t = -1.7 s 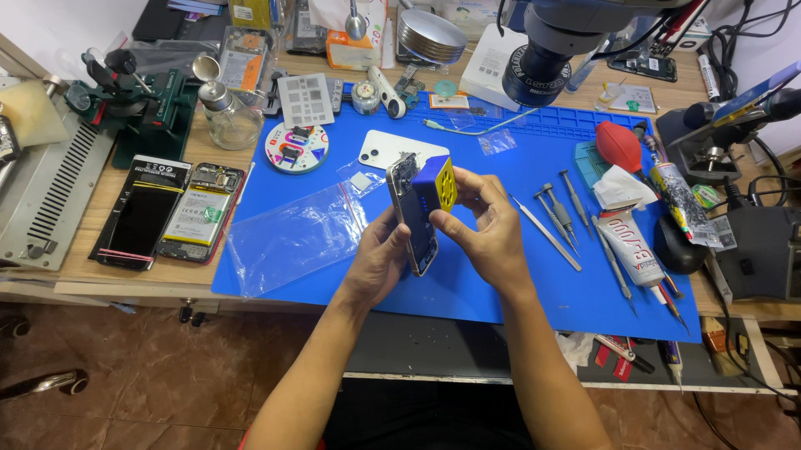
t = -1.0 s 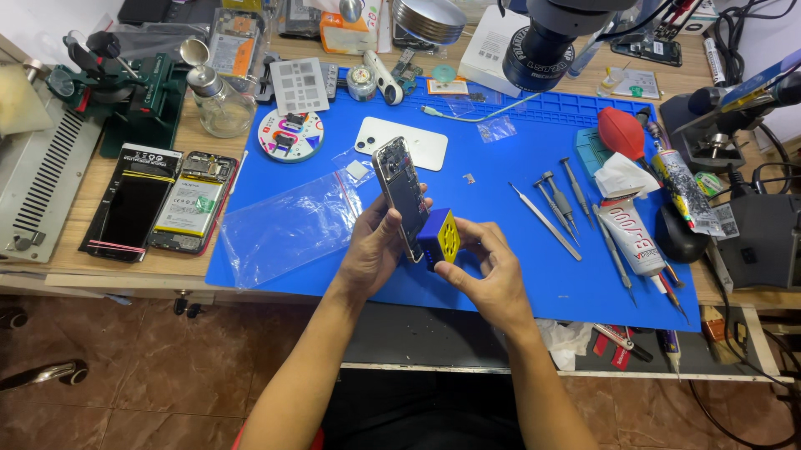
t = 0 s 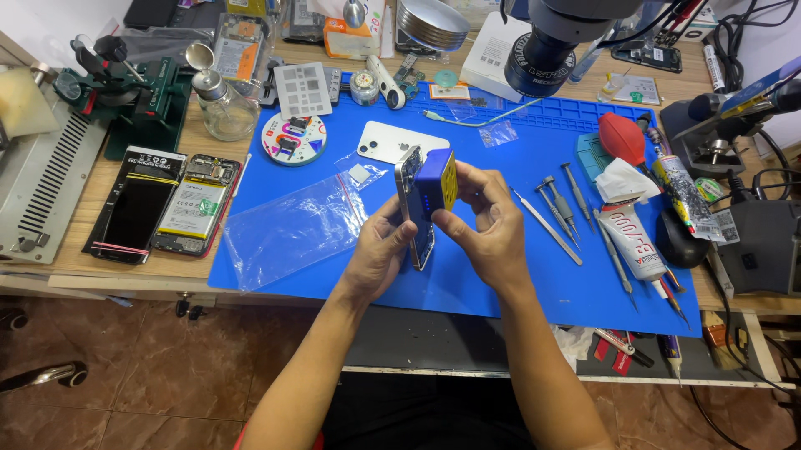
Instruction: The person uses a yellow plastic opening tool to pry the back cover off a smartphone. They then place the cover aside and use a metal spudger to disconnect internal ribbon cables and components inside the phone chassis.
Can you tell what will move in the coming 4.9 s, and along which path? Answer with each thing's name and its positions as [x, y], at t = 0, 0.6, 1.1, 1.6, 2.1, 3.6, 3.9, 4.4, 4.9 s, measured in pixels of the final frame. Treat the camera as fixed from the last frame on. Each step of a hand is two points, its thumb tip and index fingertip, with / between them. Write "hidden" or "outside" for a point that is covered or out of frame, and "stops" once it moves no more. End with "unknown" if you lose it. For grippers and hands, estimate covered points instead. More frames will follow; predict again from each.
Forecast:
yellow and blue cube-shaped tool: [437, 181] [432, 174] [431, 173] [436, 169] [441, 171] [457, 226] [468, 227] [564, 131] [549, 129]
left hand: [419, 220]/[429, 186] [421, 220]/[429, 183] [421, 222]/[429, 184] [422, 224]/[429, 188] [417, 228]/[426, 195] [405, 217]/[409, 182] [401, 215]/[408, 184] [403, 216]/[405, 180] [435, 240]/[414, 183]
right hand: [430, 214]/[453, 163] [423, 205]/[449, 152] [424, 205]/[449, 152] [428, 197]/[452, 150] [437, 194]/[454, 152] [451, 248]/[468, 211] [461, 251]/[484, 215] [548, 145]/[588, 126] [471, 241]/[480, 163]

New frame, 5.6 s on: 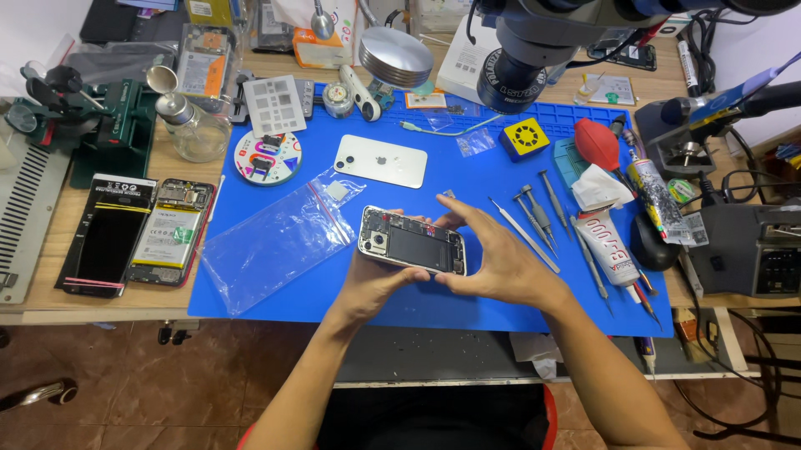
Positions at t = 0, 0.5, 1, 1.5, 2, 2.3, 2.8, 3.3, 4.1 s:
open smartphone chassis: [412, 243] [428, 245] stops
white phone back cover: [380, 161] [380, 161] [382, 162] [407, 171] [429, 180] [443, 184] [437, 203] [437, 200] [432, 212]
left hand: [432, 279]/[404, 215] [351, 187]/[333, 137] [378, 185]/[385, 138] [401, 190]/[402, 150] [423, 174]/[418, 167] [381, 174]/[383, 168] [368, 209]/[369, 190] [401, 225]/[412, 206] [408, 231]/[407, 225]
right hand: [441, 284]/[440, 198] [457, 280]/[454, 212] [456, 285]/[452, 214] [449, 194]/[464, 137] [454, 172]/[446, 159] [477, 170]/[463, 176] [473, 188]/[457, 185] [469, 180]/[451, 187] [467, 196]/[450, 194]

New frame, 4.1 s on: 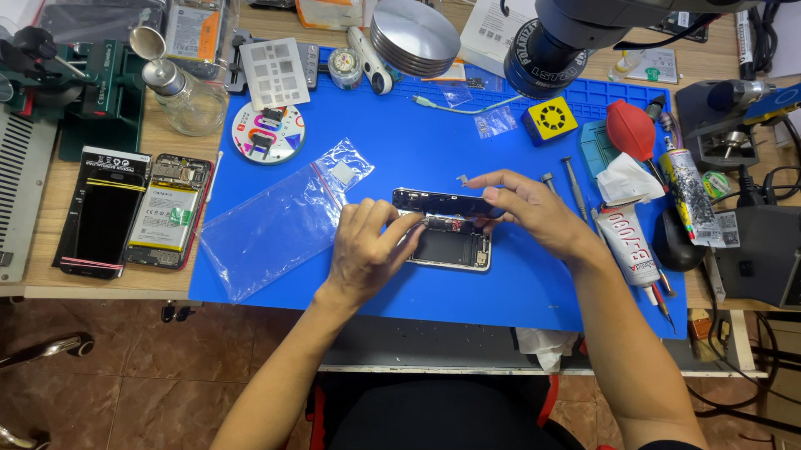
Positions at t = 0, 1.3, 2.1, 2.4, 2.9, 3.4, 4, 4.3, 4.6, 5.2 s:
white phone back cover: [446, 204] [448, 202] [453, 208] [449, 211] [447, 217] stops
left hand: [419, 224]/[418, 218] [414, 223]/[389, 192] [408, 226]/[404, 179] [384, 236]/[391, 228] [404, 255]/[408, 240] [412, 258]/[408, 248] [421, 259]/[414, 242] [424, 259]/[414, 239] stops
right hand: [485, 190]/[466, 183] [505, 200]/[482, 179] [499, 219]/[485, 177] [487, 225]/[483, 182] [475, 231]/[476, 185] stops

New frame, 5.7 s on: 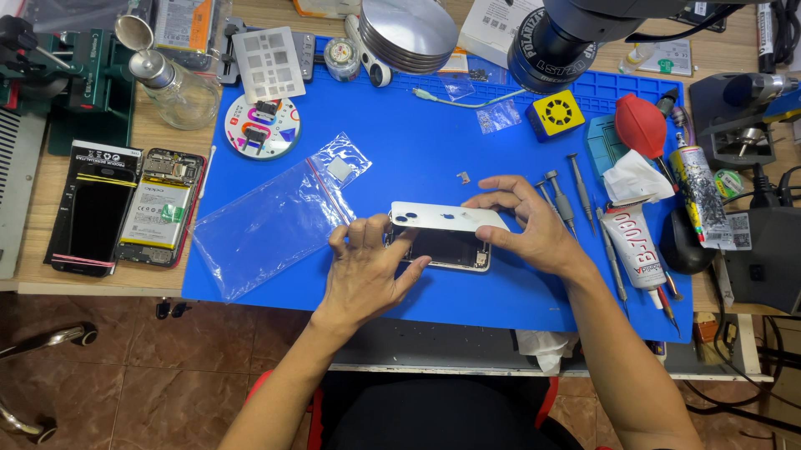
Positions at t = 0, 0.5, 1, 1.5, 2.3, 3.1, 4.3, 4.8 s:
left hand: [427, 260]/[410, 239] [429, 261]/[407, 243] [431, 265]/[409, 239] [431, 268]/[412, 235] [404, 256]/[402, 240] [421, 258]/[405, 248] [424, 259]/[403, 249] [428, 262]/[409, 241]

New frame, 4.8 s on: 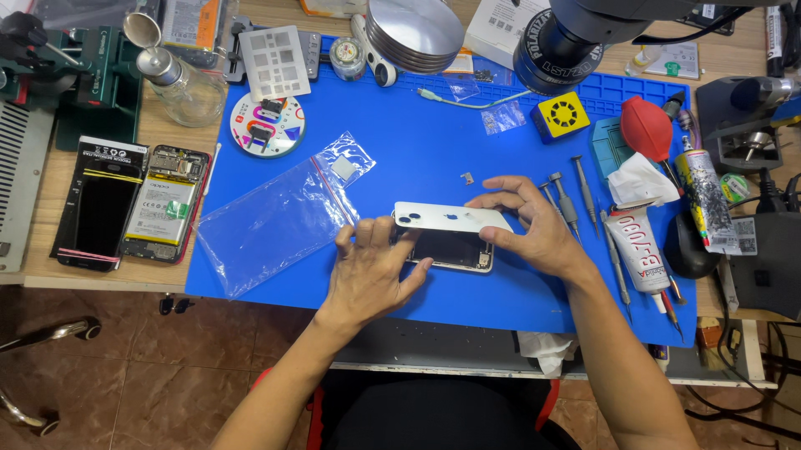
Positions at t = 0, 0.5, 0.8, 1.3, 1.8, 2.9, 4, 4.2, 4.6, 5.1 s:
left hand: [431, 262]/[412, 240] [426, 262]/[410, 238] [410, 251]/[401, 236] [421, 255]/[410, 242] [424, 255]/[403, 250] [430, 258]/[405, 248] [392, 248]/[393, 237] [381, 207]/[394, 191] [387, 186]/[409, 183] [392, 187]/[409, 179]
right hand: [480, 237]/[486, 186] [482, 236]/[486, 186] [481, 237]/[485, 185] [481, 237]/[486, 187] [481, 239]/[486, 188] [481, 240]/[485, 187] [482, 230]/[485, 184] [479, 219]/[476, 191] [489, 201]/[482, 187] [485, 193]/[483, 201]

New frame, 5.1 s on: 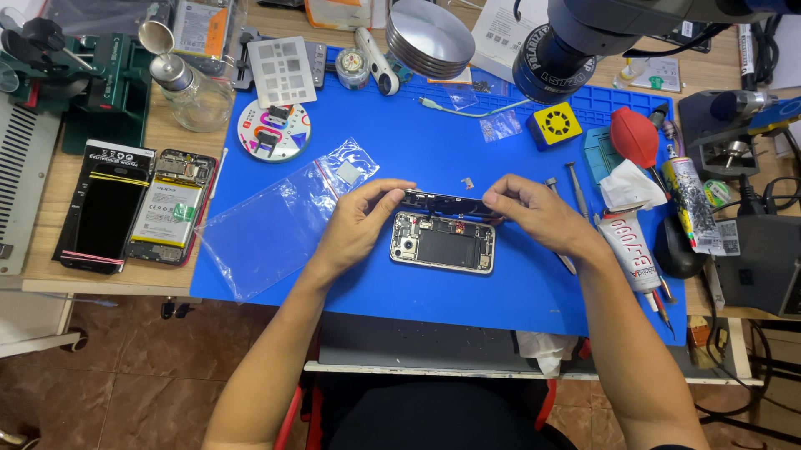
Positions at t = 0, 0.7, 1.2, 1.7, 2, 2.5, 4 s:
tiny metal bracket: [467, 183] [467, 183] [467, 183] [467, 183] [467, 183] hidden [524, 170]
right hand: [485, 195]/[483, 203] [508, 180]/[491, 195] [507, 161]/[511, 168] [490, 176]/[485, 168] [476, 188]/[476, 173] [477, 189]/[480, 179] [527, 178]/[534, 165]

